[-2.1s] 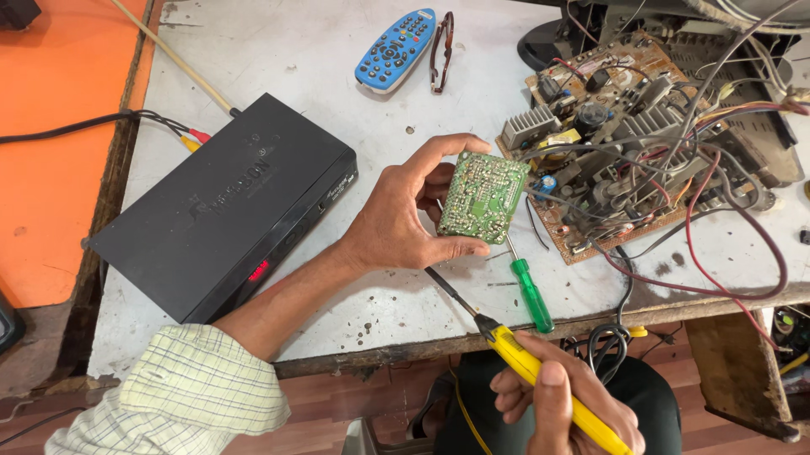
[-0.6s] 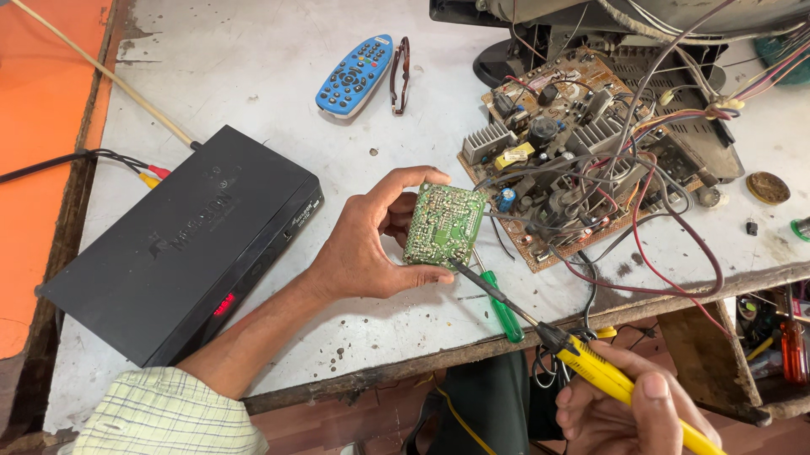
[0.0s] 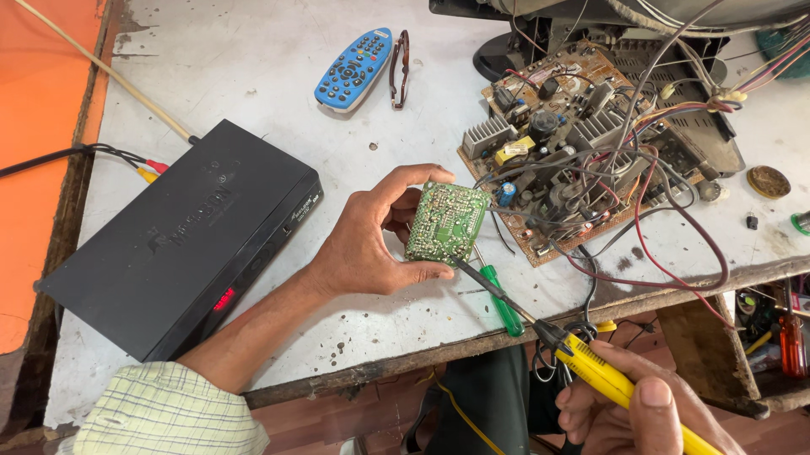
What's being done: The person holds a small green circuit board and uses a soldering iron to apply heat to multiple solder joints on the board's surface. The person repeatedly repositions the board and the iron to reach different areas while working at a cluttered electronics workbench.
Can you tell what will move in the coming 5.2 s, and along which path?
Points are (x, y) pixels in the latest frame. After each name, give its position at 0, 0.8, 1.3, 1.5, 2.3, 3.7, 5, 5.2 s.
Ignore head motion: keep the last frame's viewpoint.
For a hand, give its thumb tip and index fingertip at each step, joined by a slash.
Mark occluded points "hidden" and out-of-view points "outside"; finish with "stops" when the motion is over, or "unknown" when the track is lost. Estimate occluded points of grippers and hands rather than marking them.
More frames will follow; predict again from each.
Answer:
small green circuit board: (447, 224) (449, 224) (427, 225) (408, 223) (400, 223) (440, 196) (440, 199) (440, 202)
yellow soldering iron: (582, 360) (586, 361) (646, 454) outside outside (518, 371) (546, 382) (622, 383)
left hand: (452, 281)/(448, 180) (452, 279)/(448, 180) (436, 279)/(429, 182) (417, 271)/(409, 176) (403, 266)/(395, 180) (454, 248)/(435, 148) (453, 253)/(433, 150) (453, 257)/(433, 153)
right hand: (652, 374)/(607, 351) (659, 374)/(611, 348) outside/(713, 419) outside outside (553, 373)/(534, 358) (618, 408)/(579, 382) (706, 406)/(632, 365)

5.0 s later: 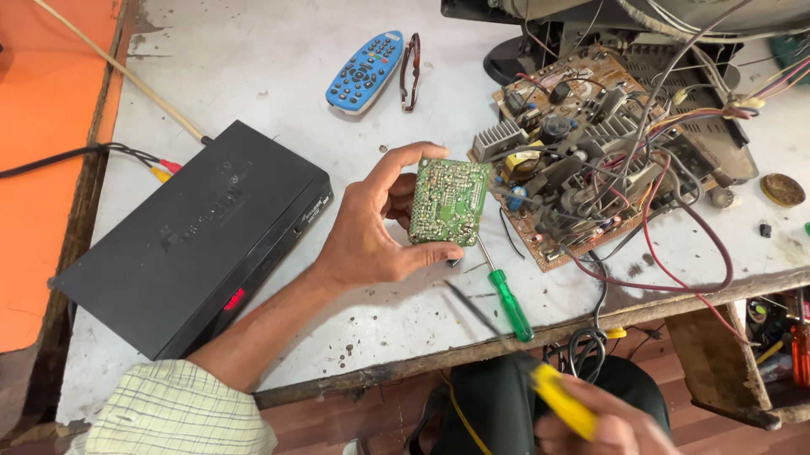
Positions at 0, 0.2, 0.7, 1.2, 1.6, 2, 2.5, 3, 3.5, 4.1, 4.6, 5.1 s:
yellow soldering iron: (552, 387) (629, 390) (595, 359) (586, 352) (586, 356) (587, 353) (585, 355) (629, 384) (533, 389) (527, 388) (551, 390) (580, 389)
left hand: (462, 256)/(444, 153) (462, 260)/(443, 157) (460, 267)/(445, 163) (461, 269)/(444, 163) (460, 271)/(446, 166) (460, 272)/(446, 167) (460, 274)/(447, 170) (462, 273)/(448, 169) (462, 251)/(442, 151) stops
right hand: (626, 415)/(585, 388) (716, 415)/(639, 372) (680, 382)/(612, 352) (658, 364)/(595, 341) (661, 372)/(599, 343) (655, 364)/(595, 341) (654, 367)/(594, 346) (720, 388)/(635, 359) (595, 394)/(558, 383) (579, 386)/(550, 375) (613, 388)/(579, 378) (632, 388)/(603, 378)

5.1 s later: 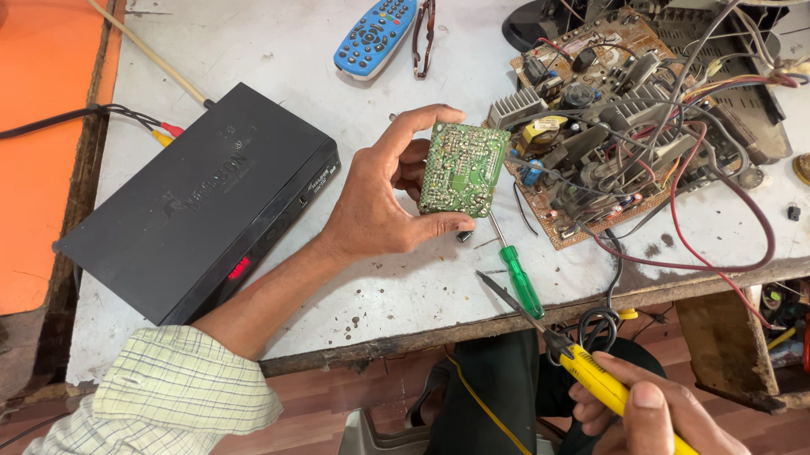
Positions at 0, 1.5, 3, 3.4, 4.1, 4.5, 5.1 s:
small green circuit board: (463, 169) (459, 187) (459, 187) (458, 187) (455, 154) (461, 151) (459, 160)
yellow soldering iron: (585, 369) (595, 351) (598, 363) (598, 373) (513, 360) (470, 316) (568, 356)
left hand: (473, 229)/(457, 119) (471, 247)/(457, 135) (470, 249)/(456, 137) (466, 247)/(455, 137) (460, 200)/(450, 104) (464, 205)/(457, 102) (466, 219)/(455, 107)
right hand: (639, 370)/(609, 360) (683, 377)/(615, 344) (683, 405)/(617, 359) (691, 424)/(628, 370) (559, 358)/(530, 347) (503, 309)/(486, 299) (644, 365)/(597, 341)

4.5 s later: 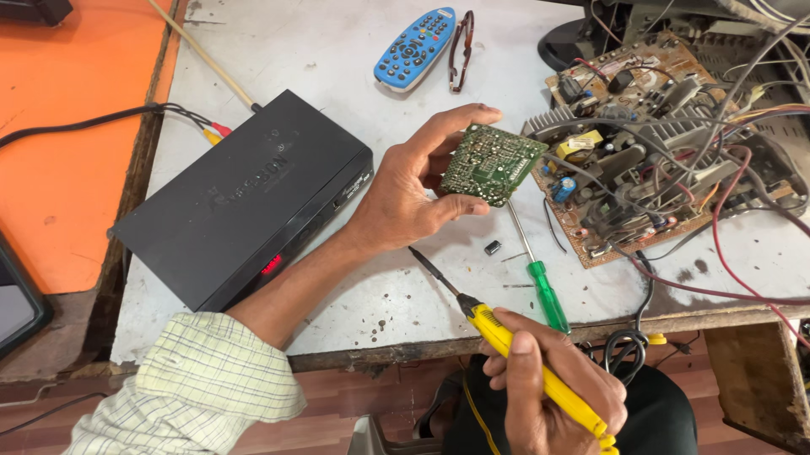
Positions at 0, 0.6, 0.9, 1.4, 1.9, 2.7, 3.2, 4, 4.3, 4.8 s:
small green circuit board: (492, 164) (491, 172) (486, 184) (485, 186) (483, 186) (484, 188) (482, 190) (481, 170) stops
yellow soldering iron: (492, 329) (588, 379) (648, 366) (630, 353) (627, 351) (626, 349) (625, 356) (606, 415) (600, 416) (598, 394)
left hand: (492, 217)/(492, 116) (493, 231)/(489, 121) (491, 242)/(485, 130) (491, 246)/(483, 135) (490, 245)/(483, 134) (491, 247)/(484, 137) (490, 249)/(484, 140) (489, 230)/(477, 120) stops
right hand: (526, 324)/(509, 312) (670, 395)/(619, 367) (749, 400)/(671, 361) (716, 386)/(653, 346) (717, 384)/(647, 349) (716, 376)/(650, 341) (717, 393)/(651, 354) (686, 448)/(656, 427) (656, 418)/(631, 389) (661, 408)/(632, 399)

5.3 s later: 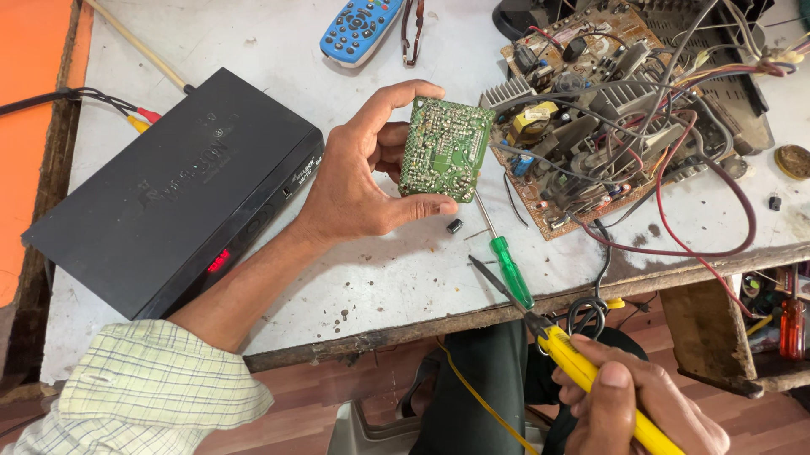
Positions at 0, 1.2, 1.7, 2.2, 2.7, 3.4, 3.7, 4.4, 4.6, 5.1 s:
small green circuit board: (445, 148) (447, 149) (450, 149) (434, 155) (408, 171) (419, 177) (444, 184) (453, 194) stops
yellow soldering iron: (562, 350) (572, 358) (565, 359) (539, 381) outside outside (797, 255) (607, 339) (604, 339) (598, 335)
left hand: (456, 212)/(438, 97) (457, 213)/(440, 99) (457, 214)/(441, 100) (443, 216)/(427, 101) (415, 217)/(403, 117) (430, 228)/(420, 124) (450, 242)/(442, 134) (457, 259)/(452, 141) stops
right hand: (619, 349)/(589, 342) (628, 351)/(598, 344) (621, 359)/(594, 351) (615, 386)/(576, 375) outside outside outside (682, 356)/(621, 332) (680, 355)/(616, 334) (670, 350)/(609, 327)

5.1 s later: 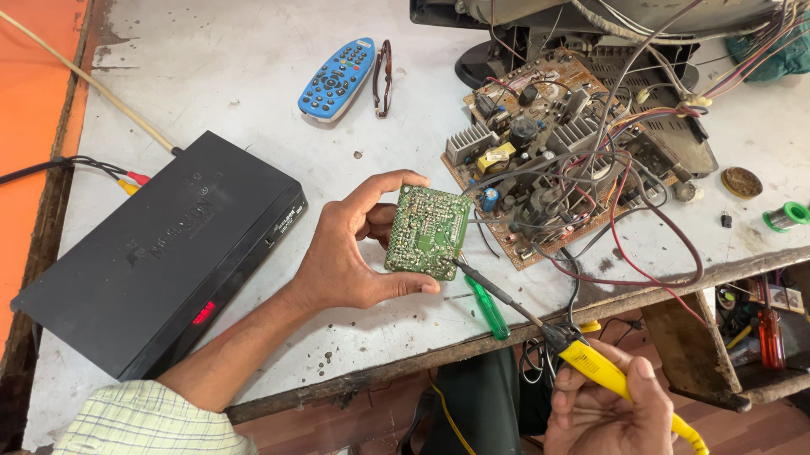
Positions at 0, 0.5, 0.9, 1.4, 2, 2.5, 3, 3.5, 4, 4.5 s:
small green circuit board: (428, 233) (427, 231) (428, 231) (418, 206) (420, 205) (423, 203) (425, 208) (422, 214) (423, 218) (424, 221)
yellow soldering iron: (585, 358) (578, 353) (582, 353) (577, 391) (559, 376) (519, 379) (546, 390) (590, 340) (581, 336) (584, 330)
left hand: (437, 291)/(425, 184) (435, 291)/(424, 185) (437, 289)/(426, 183) (433, 263)/(412, 160) (433, 262)/(413, 158) (436, 263)/(414, 158) (437, 264)/(418, 161) (434, 270)/(417, 167) (436, 274)/(421, 170) (433, 278)/(422, 174)
right hand: (653, 368)/(594, 349) (636, 360)/(581, 345) (641, 368)/(588, 350) (645, 400)/(609, 385) (617, 378)/(584, 372) (574, 377)/(541, 372) (603, 366)/(549, 365) (667, 358)/(600, 339) (653, 346)/(590, 330) (651, 334)/(595, 324)

